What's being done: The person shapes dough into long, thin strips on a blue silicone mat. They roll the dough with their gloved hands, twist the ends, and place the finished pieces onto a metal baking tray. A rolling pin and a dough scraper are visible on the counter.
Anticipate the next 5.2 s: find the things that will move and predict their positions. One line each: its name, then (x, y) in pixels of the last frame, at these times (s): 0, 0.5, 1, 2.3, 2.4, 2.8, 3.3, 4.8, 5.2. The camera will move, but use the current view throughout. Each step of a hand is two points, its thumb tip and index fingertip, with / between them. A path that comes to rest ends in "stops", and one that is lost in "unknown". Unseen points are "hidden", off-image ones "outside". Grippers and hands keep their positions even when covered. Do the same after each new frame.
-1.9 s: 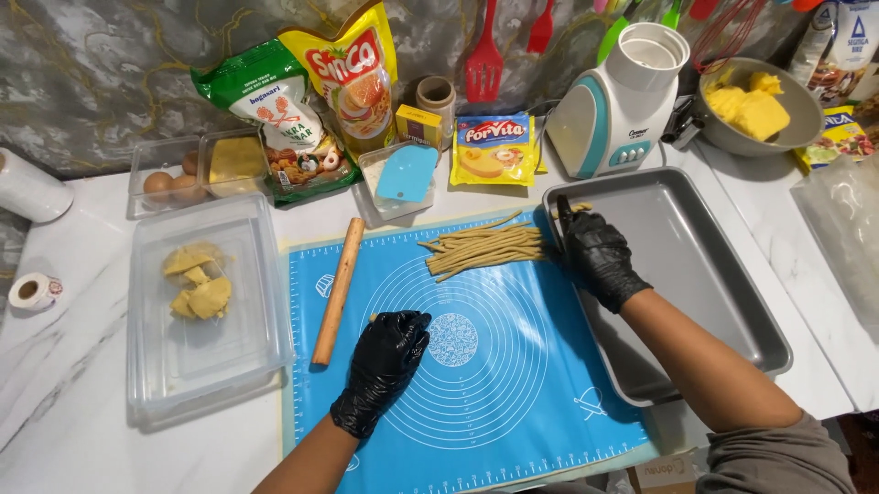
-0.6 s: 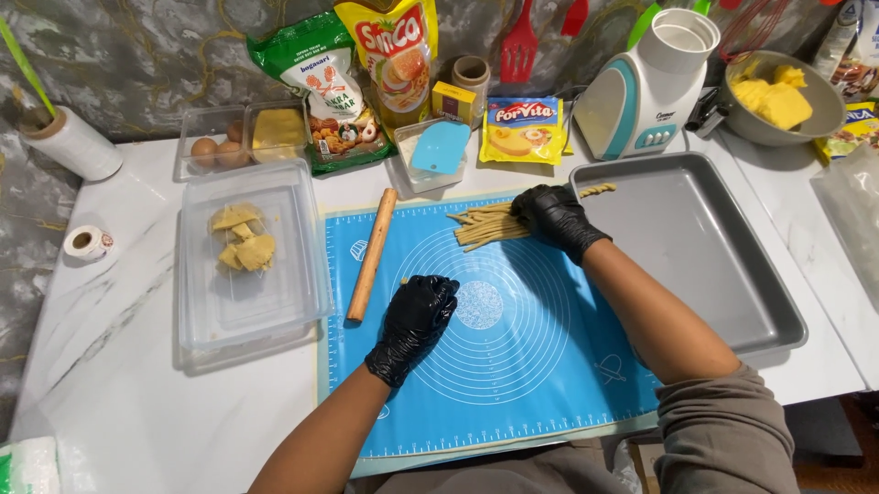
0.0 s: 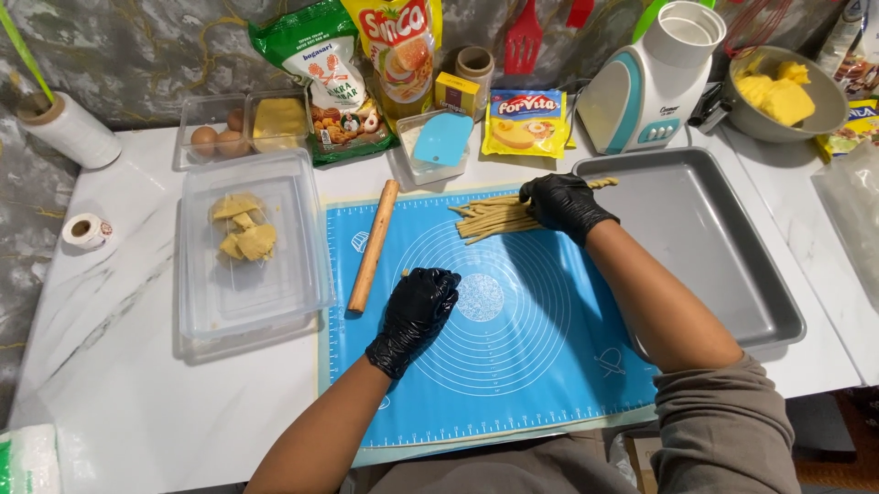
dough strip: hidden hidden hidden (543, 192) (567, 190) (545, 197) (480, 298) (492, 313) (470, 338)
left hand: (455, 291)/(453, 282) (455, 292)/(450, 281) (458, 290)/(453, 279) (458, 292)/(458, 278) (458, 292)/(457, 278) (470, 291)/(465, 256) (440, 288)/(454, 282) (494, 397)/(488, 329) (467, 358)/(450, 302)
right hand: (528, 211)/(526, 203) (533, 202)/(537, 197) (476, 240)/(477, 235) (539, 174)/(539, 172) (575, 157)/(575, 153) (529, 190)/(537, 158) (497, 291)/(493, 259) (490, 372)/(493, 317) (500, 336)/(490, 301)

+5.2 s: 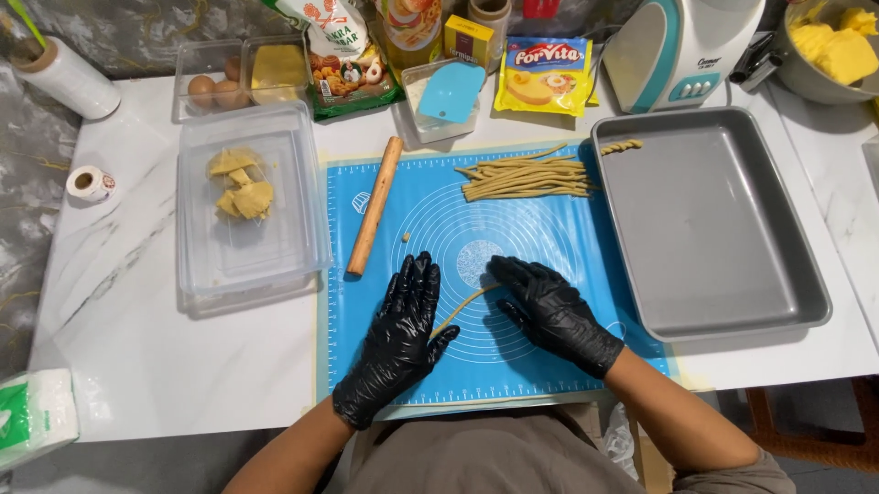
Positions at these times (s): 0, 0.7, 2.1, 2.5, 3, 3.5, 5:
dough strip: (464, 305) (490, 325) (479, 308) (475, 295) (474, 281) (476, 288) (466, 258)
left hand: (459, 325)/(443, 268) (460, 373)/(474, 341) (488, 391)/(493, 356) (441, 294)/(447, 278) (457, 264)/(483, 239) (442, 271)/(458, 254) (449, 259)/(449, 240)
right hand: (497, 304)/(488, 267) (526, 334)/(505, 306) (472, 271)/(447, 242) (488, 280)/(462, 253) (488, 381)/(455, 348) (526, 374)/(497, 342) (452, 262)/(453, 233)

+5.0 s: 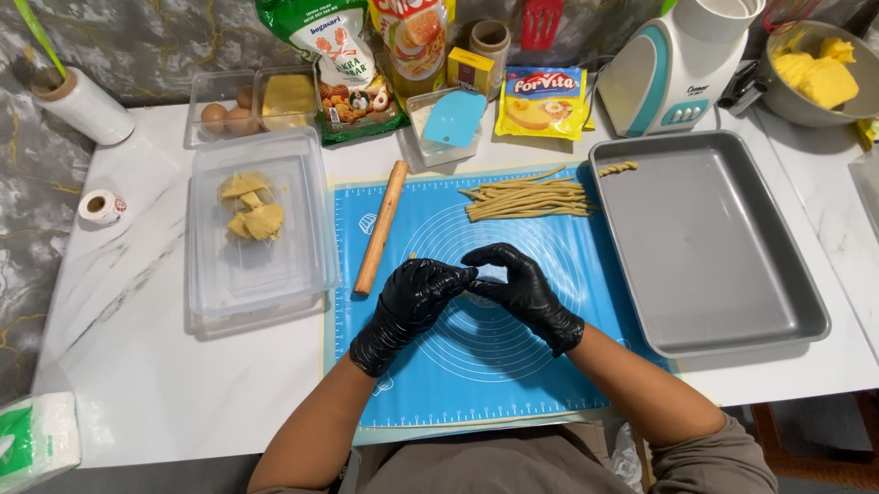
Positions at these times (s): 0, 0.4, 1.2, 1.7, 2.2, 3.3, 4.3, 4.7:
dough strip: (475, 280) (469, 290) (472, 268) stops
right hand: (462, 283)/(463, 256) (471, 262)/(450, 285) (484, 272)/(480, 255) (489, 255)/(481, 244) (480, 274)/(477, 239) (481, 268)/(478, 249) stops

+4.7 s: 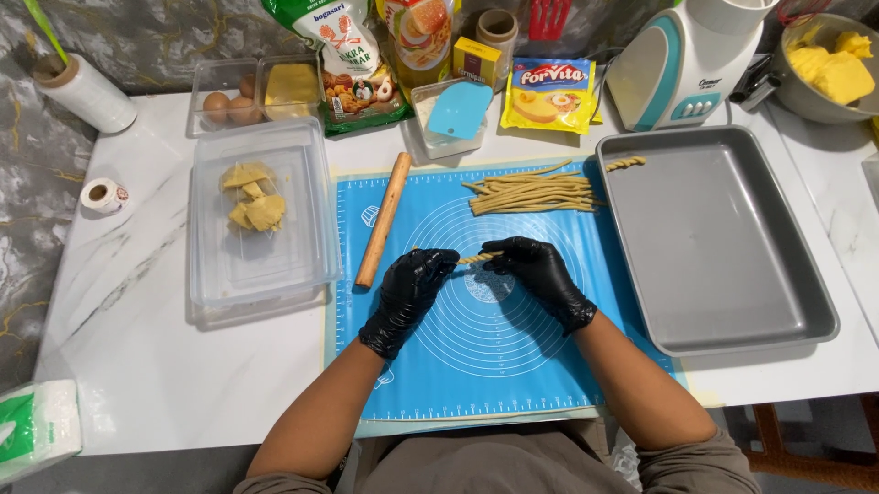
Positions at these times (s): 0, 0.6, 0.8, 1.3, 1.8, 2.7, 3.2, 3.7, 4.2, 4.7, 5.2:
dough strip: (478, 258) (474, 263) (473, 265) (479, 266) (479, 274) stops
left hand: (453, 263)/(458, 256) (463, 265)/(464, 255) (463, 267)/(463, 258) (466, 272)/(465, 264) (466, 287)/(463, 275) (462, 280)/(454, 280) (409, 254)/(426, 231) (431, 271)/(429, 274) (352, 222)/(352, 212) (272, 214)/(259, 201) (266, 215)/(258, 212)
right hand: (488, 258)/(484, 240) (486, 263)/(478, 245) (486, 261)/(478, 245) (488, 264)/(475, 250) (496, 266)/(485, 254) (491, 270)/(487, 263) (490, 272)/(487, 261) stops

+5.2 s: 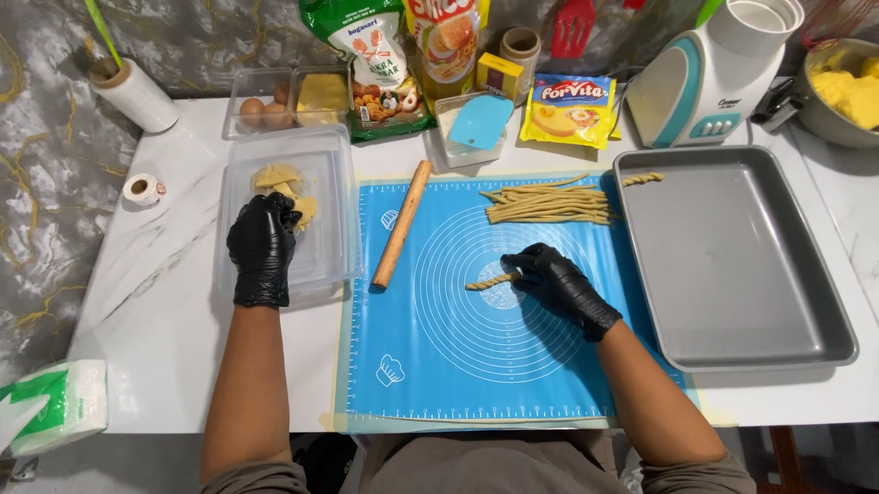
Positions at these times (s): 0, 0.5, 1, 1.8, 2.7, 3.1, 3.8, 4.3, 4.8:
dough strip: (490, 281) (487, 290) (478, 293) (671, 180) (704, 167) (704, 171) (696, 174) (702, 169) (702, 169)
left hand: (294, 214)/(287, 210) (456, 254)/(455, 231) (469, 287)/(467, 274) (464, 276)/(465, 267) (462, 271)/(467, 258) (462, 272)/(468, 258) (464, 275)/(461, 270) stops
right hand: (509, 284)/(502, 263) (502, 287)/(496, 273) (481, 294)/(477, 278) (656, 186)/(660, 177) (704, 155)/(698, 146) (726, 172)/(711, 153) (697, 176)/(694, 169) (581, 197)/(591, 195) (566, 176)/(585, 173)

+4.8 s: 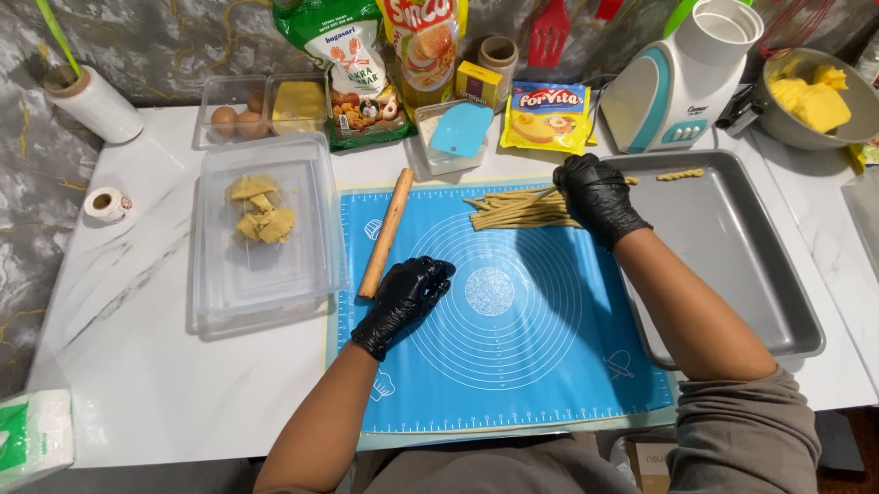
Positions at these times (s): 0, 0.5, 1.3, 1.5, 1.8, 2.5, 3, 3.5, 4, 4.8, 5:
dough strip: hidden hidden (456, 285) (457, 308) (452, 303) (435, 277) (349, 252) (435, 257) (493, 321) (490, 331) (484, 326)
dough strip: hidden hidden (461, 285) (462, 307) (458, 303) (441, 275) (493, 254) (497, 235) stops
left hand: (449, 285)/(450, 276) (448, 283)/(452, 274) (478, 293)/(466, 248) (464, 277)/(458, 253) (455, 271)/(454, 257) (419, 246)/(420, 236) (327, 226)/(329, 216) (445, 258)/(442, 251) (487, 314)/(497, 285) (460, 345)/(467, 319) (497, 379)/(496, 331)
right hand: (548, 182)/(566, 179) (550, 185)/(552, 180) (460, 261)/(449, 243) (455, 269)/(438, 236) (457, 269)/(436, 228) (483, 258)/(464, 215) (533, 235)/(525, 191) (540, 195)/(534, 154) (531, 271)/(527, 253) (522, 341)/(519, 312) (494, 374)/(491, 327)

